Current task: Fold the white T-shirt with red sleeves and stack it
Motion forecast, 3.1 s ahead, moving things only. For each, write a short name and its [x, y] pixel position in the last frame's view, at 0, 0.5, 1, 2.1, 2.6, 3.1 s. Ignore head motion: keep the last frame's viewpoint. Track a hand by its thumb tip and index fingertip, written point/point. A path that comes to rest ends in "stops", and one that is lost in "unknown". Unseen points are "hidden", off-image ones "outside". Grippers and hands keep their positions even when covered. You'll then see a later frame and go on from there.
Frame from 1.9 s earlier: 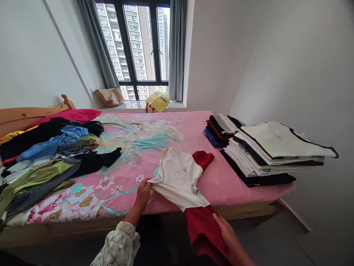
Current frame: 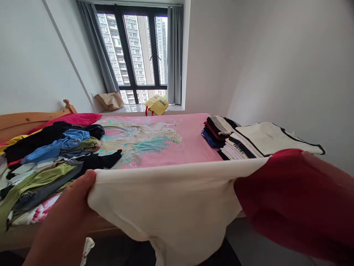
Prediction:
white T-shirt with red sleeves: [185, 207] [186, 141] [185, 178] [188, 183] [189, 169] [178, 131]
left hand: [105, 171]/[117, 175] [114, 143]/[116, 146] [198, 219]/[204, 222] [137, 182]/[135, 184] [96, 145]/[97, 133] [114, 112]/[110, 109]

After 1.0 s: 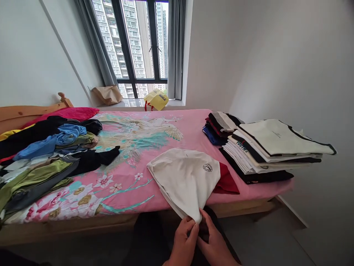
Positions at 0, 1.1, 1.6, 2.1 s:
white T-shirt with red sleeves: [185, 179] [188, 184] [191, 172] [179, 130]
left hand: [200, 224]/[206, 227] [134, 183]/[132, 184] [80, 147]/[83, 131] [104, 106]/[101, 104]
right hand: [198, 237]/[199, 210] [245, 212]/[246, 208] unknown

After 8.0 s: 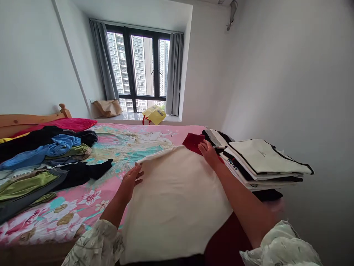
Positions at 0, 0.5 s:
left hand: [140, 167]/[143, 167] [123, 242]/[119, 243]
right hand: [202, 146]/[204, 143] [217, 240]/[219, 238]

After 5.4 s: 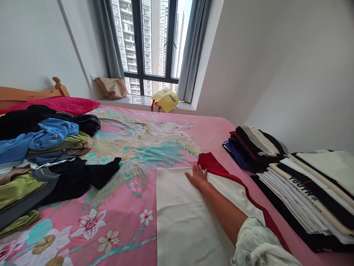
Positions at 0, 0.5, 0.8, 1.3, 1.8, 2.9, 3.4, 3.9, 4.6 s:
white T-shirt with red sleeves: [202, 218] [202, 218] [208, 223] [225, 236] [230, 241] [237, 236] [212, 205] [211, 204] [214, 206]
right hand: [188, 173]/[194, 166] [265, 247]/[262, 237] outside outside outside outside [275, 204]/[275, 206] [272, 220]/[279, 225] [277, 220]/[278, 223]

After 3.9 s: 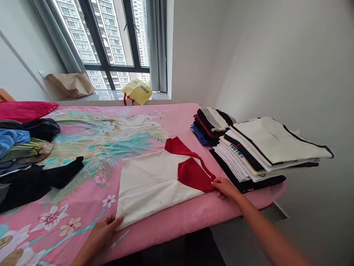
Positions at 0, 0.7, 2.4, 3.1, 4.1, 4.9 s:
left hand: [126, 214]/[119, 219] [126, 214]/[120, 225] [124, 217]/[122, 220] [177, 174]/[182, 168] [176, 168]/[177, 168] [186, 179]/[192, 174]
right hand: [210, 182]/[215, 184] [213, 181]/[215, 183] [212, 183]/[214, 188] [200, 181]/[194, 179] [199, 161]/[198, 162] [196, 180]/[191, 173]

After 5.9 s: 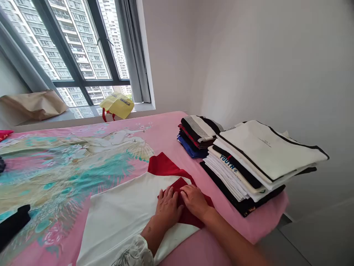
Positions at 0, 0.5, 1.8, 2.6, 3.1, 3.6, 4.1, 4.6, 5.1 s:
white T-shirt with red sleeves: [141, 211] [147, 206] [147, 230] [150, 236] [148, 235] [149, 223] [143, 225] [137, 238] [139, 236]
left hand: [181, 205]/[180, 190] [186, 208]/[183, 185] [168, 242]/[169, 234] outside/[84, 258] [80, 233]/[87, 231] [85, 194]/[90, 194] outside outside outside
right hand: [183, 191]/[180, 189] [164, 162]/[168, 157] [189, 220]/[182, 217] [206, 208]/[194, 203] [186, 175]/[179, 171] [168, 152]/[166, 150] [138, 244]/[134, 239] outside outside

